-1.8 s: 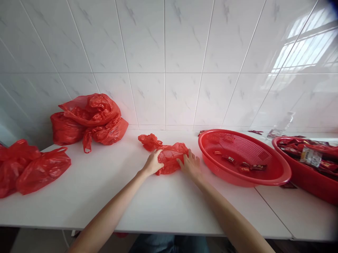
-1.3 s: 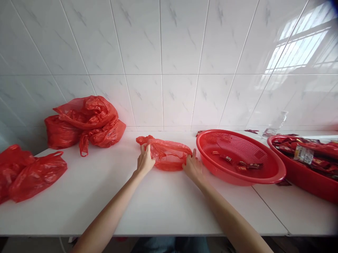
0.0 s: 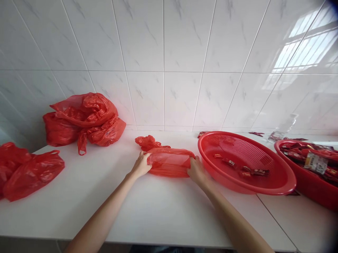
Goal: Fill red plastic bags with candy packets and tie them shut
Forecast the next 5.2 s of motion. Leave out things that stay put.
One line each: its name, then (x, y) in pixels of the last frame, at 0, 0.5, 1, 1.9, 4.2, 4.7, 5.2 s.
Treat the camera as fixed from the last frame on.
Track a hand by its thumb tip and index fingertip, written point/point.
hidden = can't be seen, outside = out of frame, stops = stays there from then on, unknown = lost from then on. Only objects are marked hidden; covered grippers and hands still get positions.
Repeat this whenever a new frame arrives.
handful of candy packets: (244, 169) (244, 169) (244, 169) (244, 169) hidden hidden (209, 155)
left hand: (149, 164)/(153, 154) (154, 159)/(160, 156) (152, 175)/(160, 159) (175, 186)/(183, 186) (178, 189)/(182, 194) stops
right hand: (191, 168)/(188, 162) (185, 164)/(177, 155) (181, 171)/(181, 165) (215, 145)/(214, 134) unknown

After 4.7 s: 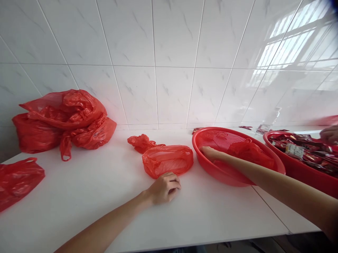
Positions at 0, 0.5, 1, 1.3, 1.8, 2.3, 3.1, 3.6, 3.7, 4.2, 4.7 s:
handful of candy packets: hidden (206, 150) (205, 135) (179, 148) (170, 163) (170, 163) (170, 163) (170, 163) (170, 163) (170, 163) (166, 162)
red plastic bag: (250, 153) (250, 153) (250, 153) (250, 153) (250, 153) (242, 155) (67, 143) (31, 156) stops
left hand: (176, 188)/(181, 193) (176, 188)/(181, 192) (173, 181)/(180, 175) (174, 183)/(180, 178) (173, 183)/(179, 179) (173, 182)/(180, 177) (62, 136)/(50, 135) (92, 147)/(85, 144) (129, 151)/(129, 146) (151, 168)/(156, 158) (159, 167)/(160, 164)
right hand: (219, 160)/(215, 159) (202, 159)/(201, 155) (200, 143)/(201, 138) (177, 159)/(177, 152) (198, 147)/(194, 137) (252, 143)/(247, 142) (161, 152)/(154, 138) (176, 159)/(172, 157) (170, 166)/(168, 160) (174, 159)/(174, 151) (172, 164)/(169, 156)

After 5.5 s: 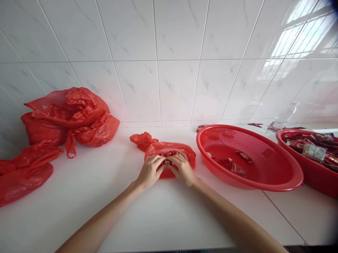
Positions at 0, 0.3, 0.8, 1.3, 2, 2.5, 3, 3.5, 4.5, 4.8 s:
red plastic bag: (170, 157) (169, 157) (168, 160) (164, 158) (140, 152) (154, 162) (156, 159) (153, 164) (165, 170) (165, 163)
left hand: (165, 164)/(168, 159) (164, 165)/(167, 158) (154, 159)/(160, 153) (139, 149)/(145, 144) (109, 127)/(118, 122) (124, 134)/(133, 132) (125, 131)/(131, 129) (133, 121)/(136, 117) (175, 116)/(175, 113) (168, 115)/(168, 106)
right hand: (169, 164)/(164, 160) (169, 164)/(166, 161) (180, 162)/(177, 155) (180, 168)/(180, 152) (180, 141)/(189, 144) (186, 134)/(189, 140) (195, 127)/(194, 115) (184, 119)/(185, 124) (176, 128)/(173, 124) (181, 126)/(179, 133)

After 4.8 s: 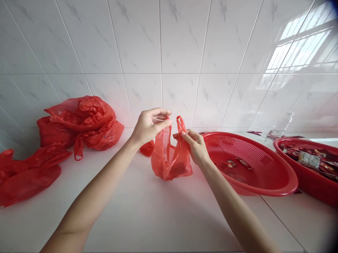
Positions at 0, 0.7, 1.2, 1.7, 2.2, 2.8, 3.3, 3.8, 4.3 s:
red plastic bag: (171, 159) (169, 158) (166, 162) (165, 163) (166, 154) (171, 157) (167, 159) stops
left hand: (172, 122)/(172, 115) (152, 122)/(151, 116) (152, 131)/(149, 118) (148, 141)/(150, 140) (146, 117)/(151, 123) (163, 125)/(171, 129) (155, 133)/(156, 131) (147, 139)/(145, 140) (157, 130)/(155, 130)
right hand: (183, 131)/(181, 138) (187, 131)/(186, 137) (187, 131)/(186, 137) (188, 130)/(188, 136) (192, 123)/(191, 129) (176, 128)/(177, 134) (177, 129)/(177, 134) (177, 129)/(177, 134) (174, 130)/(175, 135)

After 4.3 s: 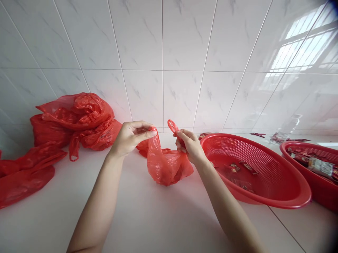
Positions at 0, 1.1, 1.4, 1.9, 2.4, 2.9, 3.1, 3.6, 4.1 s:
left hand: (158, 133)/(155, 132) (168, 135)/(166, 136) (169, 135)/(159, 146) (166, 144)/(170, 141) (165, 140)/(170, 142) (163, 138)/(165, 134) (163, 139)/(162, 136) (160, 142)/(160, 140) (173, 143)/(175, 134)
right hand: (176, 132)/(177, 138) (171, 145)/(166, 144) (171, 144)/(166, 137) (171, 142)/(169, 137) (167, 145)/(165, 140) (177, 147)/(175, 147) (181, 156)/(177, 156) (188, 169)/(187, 171) (180, 135)/(181, 137)

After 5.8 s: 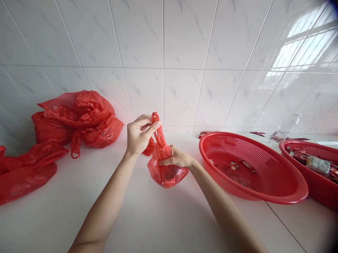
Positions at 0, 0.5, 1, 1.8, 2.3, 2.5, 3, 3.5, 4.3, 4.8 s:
red plastic bag: (166, 165) (164, 155) (164, 168) (22, 187) (24, 186) (26, 186) (30, 186) stops
crumpled red plastic bag: (149, 148) (149, 148) (149, 148) (149, 148) (149, 148) (149, 148) (149, 148) (161, 144) (164, 146) (164, 153)
left hand: (161, 122)/(160, 124) (165, 126)/(164, 128) (163, 144)/(160, 131) (20, 153)/(5, 165) unknown
right hand: (160, 165)/(162, 162) (161, 152)/(160, 150) (156, 155)/(158, 156) (209, 184)/(200, 171) (221, 190)/(213, 176) (209, 200)/(201, 190) (176, 194)/(170, 191) (181, 180)/(176, 165) (179, 181)/(179, 186) (181, 179)/(189, 192)

